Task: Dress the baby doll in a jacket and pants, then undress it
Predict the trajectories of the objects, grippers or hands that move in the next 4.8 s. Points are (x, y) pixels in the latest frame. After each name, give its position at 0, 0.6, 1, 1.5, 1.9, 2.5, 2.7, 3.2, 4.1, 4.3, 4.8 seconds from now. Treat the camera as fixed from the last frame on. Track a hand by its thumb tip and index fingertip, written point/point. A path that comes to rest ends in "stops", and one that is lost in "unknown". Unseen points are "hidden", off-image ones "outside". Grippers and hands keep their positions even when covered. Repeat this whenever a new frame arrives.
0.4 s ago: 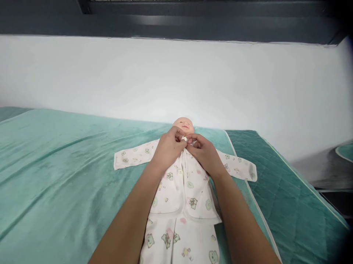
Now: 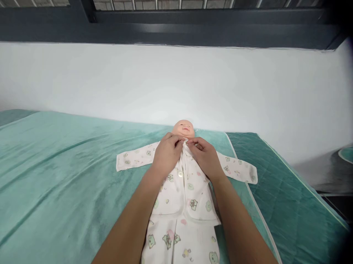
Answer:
left hand: (181, 141)/(187, 140) (178, 147)/(185, 144) (180, 150)/(187, 147) (179, 148)/(184, 144) (180, 149)/(187, 142) (184, 151)/(189, 148) (182, 149)/(187, 146) (181, 156)/(181, 157) (186, 155)/(186, 161) (187, 157)/(187, 161) (182, 159)/(184, 159)
right hand: (190, 144)/(188, 145) (191, 154)/(186, 147) (197, 154)/(192, 156) (184, 164)/(190, 163) (187, 159)/(190, 165) (188, 160)/(190, 165) (190, 160)/(189, 164) (188, 157)/(186, 159) (185, 163)/(186, 156) (184, 163)/(186, 156) (184, 166)/(184, 155)

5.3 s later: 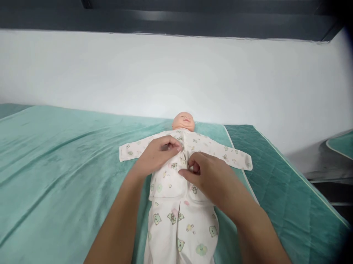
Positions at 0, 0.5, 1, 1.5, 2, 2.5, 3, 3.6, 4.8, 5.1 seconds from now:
left hand: (181, 147)/(181, 151) (189, 164)/(186, 168) (187, 162)/(186, 164) (189, 161)/(186, 162) (187, 162)/(183, 159) (181, 160)/(181, 155) (184, 165)/(183, 160) (173, 144)/(177, 137) (133, 169)/(131, 152) (123, 154)/(128, 141)
right hand: (185, 170)/(197, 174) (193, 160)/(196, 169) (189, 159)/(193, 170) (191, 153)/(191, 162) (186, 165)/(187, 161) (189, 163)/(189, 161) (186, 163)/(187, 162) (191, 153)/(190, 137) (236, 202)/(230, 191) (241, 173)/(241, 162)

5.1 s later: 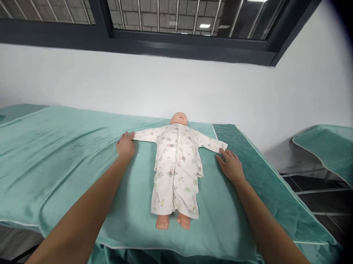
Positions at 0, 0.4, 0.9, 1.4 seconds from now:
left hand: (132, 142)/(136, 133) (131, 146)/(130, 136) (156, 214)/(155, 208) (151, 221)/(153, 223)
right hand: (219, 155)/(221, 148) (221, 168)/(222, 159) (195, 217)/(192, 209) (197, 227)/(193, 222)

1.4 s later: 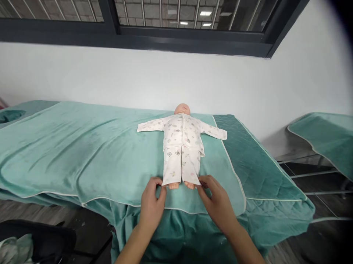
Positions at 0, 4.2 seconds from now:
left hand: (164, 184)/(165, 186) (158, 197)/(160, 188)
right hand: (199, 185)/(196, 183) (236, 142)/(260, 109)

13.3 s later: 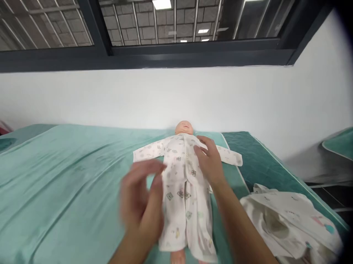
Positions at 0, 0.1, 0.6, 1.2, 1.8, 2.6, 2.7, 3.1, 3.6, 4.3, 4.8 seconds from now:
left hand: (167, 160)/(168, 150) (172, 147)/(176, 140) (182, 139)/(185, 136) (182, 140)/(186, 135) (183, 145)/(188, 142) stops
right hand: (198, 148)/(197, 139) (193, 141)/(191, 135) (188, 141)/(187, 137) (189, 142)/(185, 138) (193, 146)/(192, 142) (193, 149)/(188, 146) (193, 149)/(188, 146) (189, 153)/(185, 146) (188, 153)/(184, 143) (190, 151)/(187, 144) (192, 151)/(188, 145)

